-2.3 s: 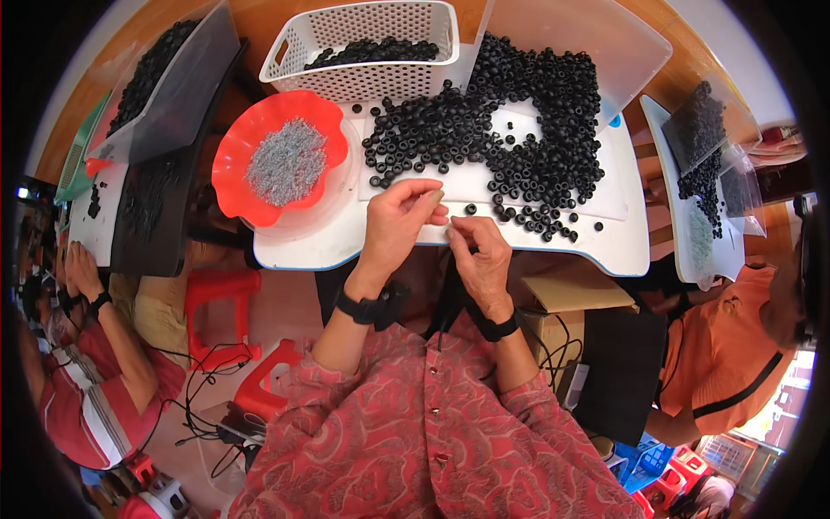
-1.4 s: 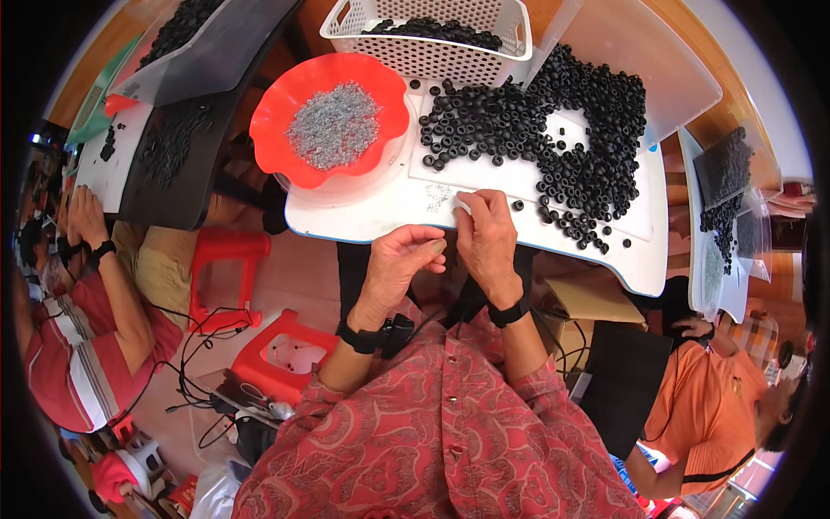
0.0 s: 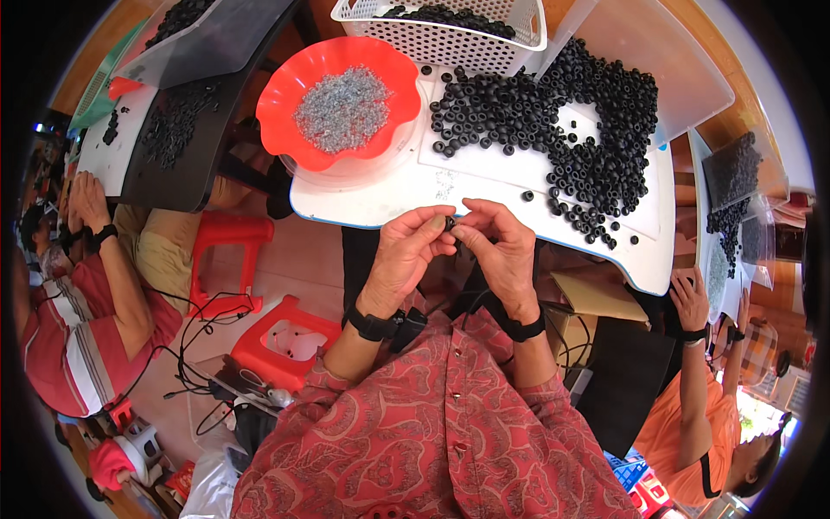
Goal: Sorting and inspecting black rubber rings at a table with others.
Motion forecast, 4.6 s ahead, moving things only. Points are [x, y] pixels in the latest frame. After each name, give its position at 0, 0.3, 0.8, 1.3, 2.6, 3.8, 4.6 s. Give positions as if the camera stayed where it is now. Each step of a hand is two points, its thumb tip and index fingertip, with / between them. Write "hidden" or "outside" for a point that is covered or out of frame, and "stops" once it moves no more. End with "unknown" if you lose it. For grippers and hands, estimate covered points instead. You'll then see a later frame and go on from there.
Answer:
black rubber ring: [449, 223] [453, 236] [461, 234] hidden hidden [472, 218] [471, 220]
left hand: [434, 219]/[449, 208] [443, 229]/[457, 223] [449, 226]/[468, 221] [458, 220]/[473, 212] unknown
right hand: [461, 230]/[467, 204] [462, 240]/[466, 208] [474, 233]/[474, 206] [477, 224]/[481, 202] [551, 175]/[545, 151] [546, 182]/[547, 161] [532, 173]/[536, 168]

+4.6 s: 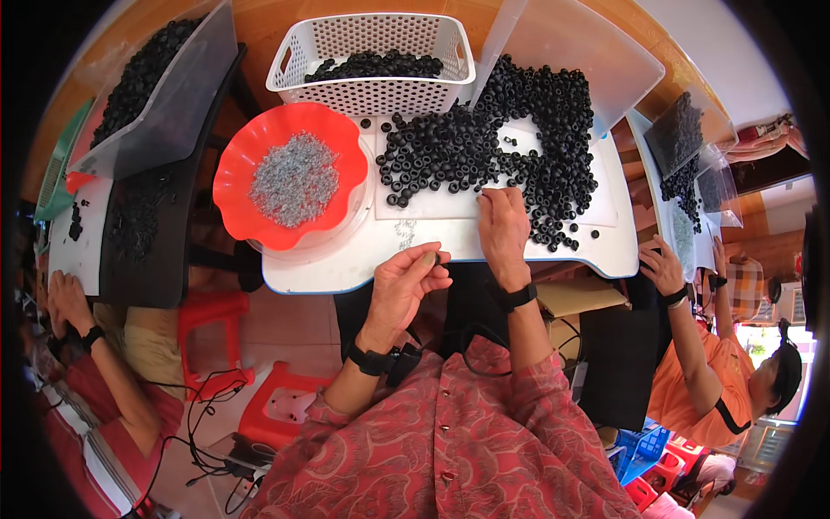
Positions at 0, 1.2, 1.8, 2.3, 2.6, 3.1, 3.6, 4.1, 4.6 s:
black rubber ring: hidden [448, 248] [466, 247] [467, 245] [462, 247] [464, 248] [458, 255] stops
right hand: [485, 199]/[487, 193] [455, 254]/[451, 242] [468, 252]/[464, 239] [468, 253]/[466, 241] [464, 255]/[463, 241] [467, 257]/[465, 244] [460, 262]/[458, 248] stops

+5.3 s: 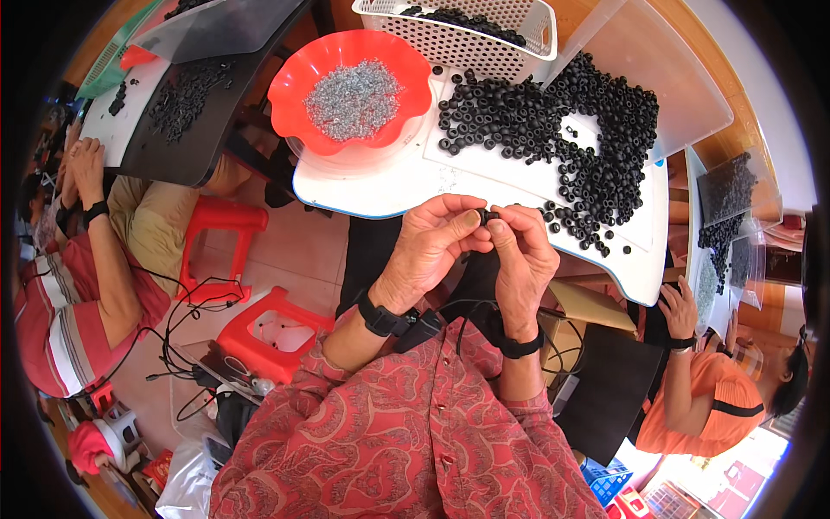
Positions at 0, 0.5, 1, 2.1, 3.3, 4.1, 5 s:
black rubber ring: [482, 215] [482, 216] [482, 216] [481, 225] hidden [467, 229] [467, 219]
black rubber ring: [493, 215] [491, 215] [491, 217] [490, 228] hidden [473, 229] [471, 220]
right hand: [494, 222]/[496, 210] [491, 222]/[493, 210] [491, 223]/[494, 213] [488, 232]/[495, 224] [467, 243]/[468, 239] [482, 228]/[481, 223] [464, 229]/[478, 202]

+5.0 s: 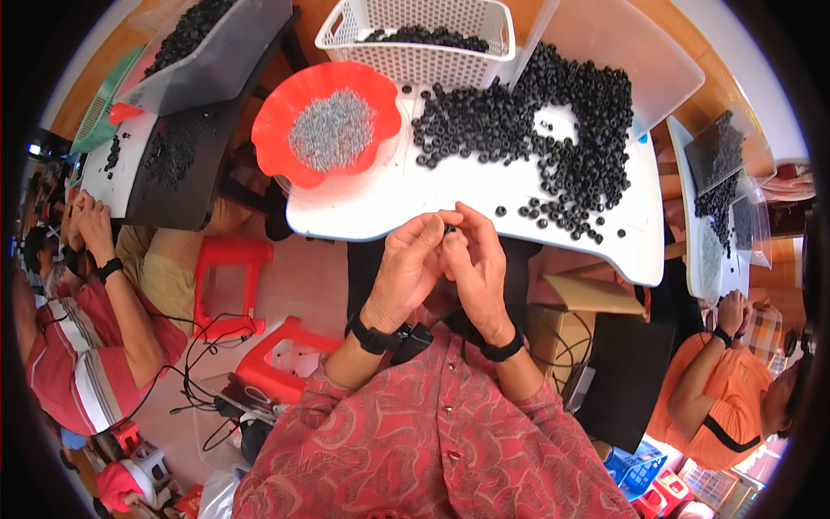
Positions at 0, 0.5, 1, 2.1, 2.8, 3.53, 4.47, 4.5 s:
left hand: [431, 219]/[455, 216] [445, 10]/[455, 26] [428, 152]/[431, 152] [423, 208]/[416, 200] [427, 221]/[427, 212] [460, 229]/[461, 231] [503, 217]/[502, 202] [504, 217]/[502, 201]
right hand: [447, 239]/[459, 211] [459, 235]/[463, 219] [488, 233]/[489, 226] [460, 204]/[458, 195] [455, 215]/[458, 209] [468, 241]/[473, 235] [522, 234]/[524, 231] [522, 234]/[524, 231]

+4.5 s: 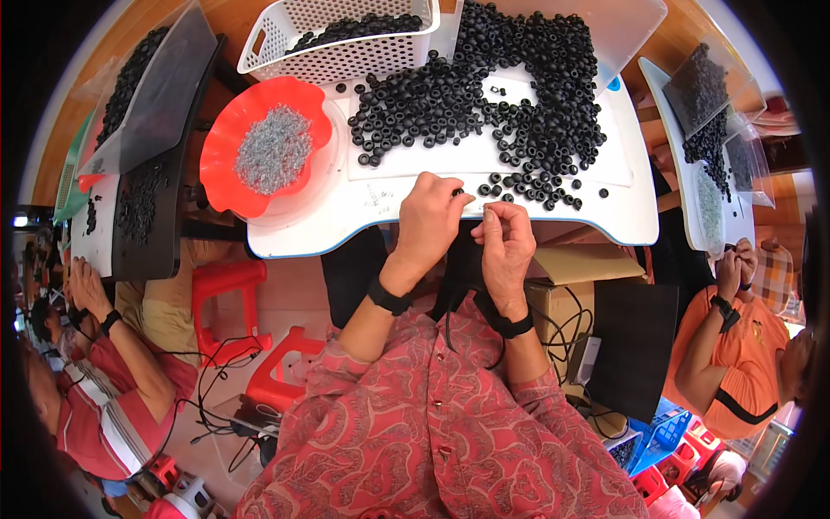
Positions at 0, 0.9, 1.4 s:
black rubber ring: [456, 192] [456, 209] [455, 224]
left hand: [466, 199]/[461, 183] [444, 204]/[458, 198] [443, 217]/[457, 212]
right hand: [489, 214]/[490, 211] [472, 216]/[476, 213] [463, 228]/[469, 223]

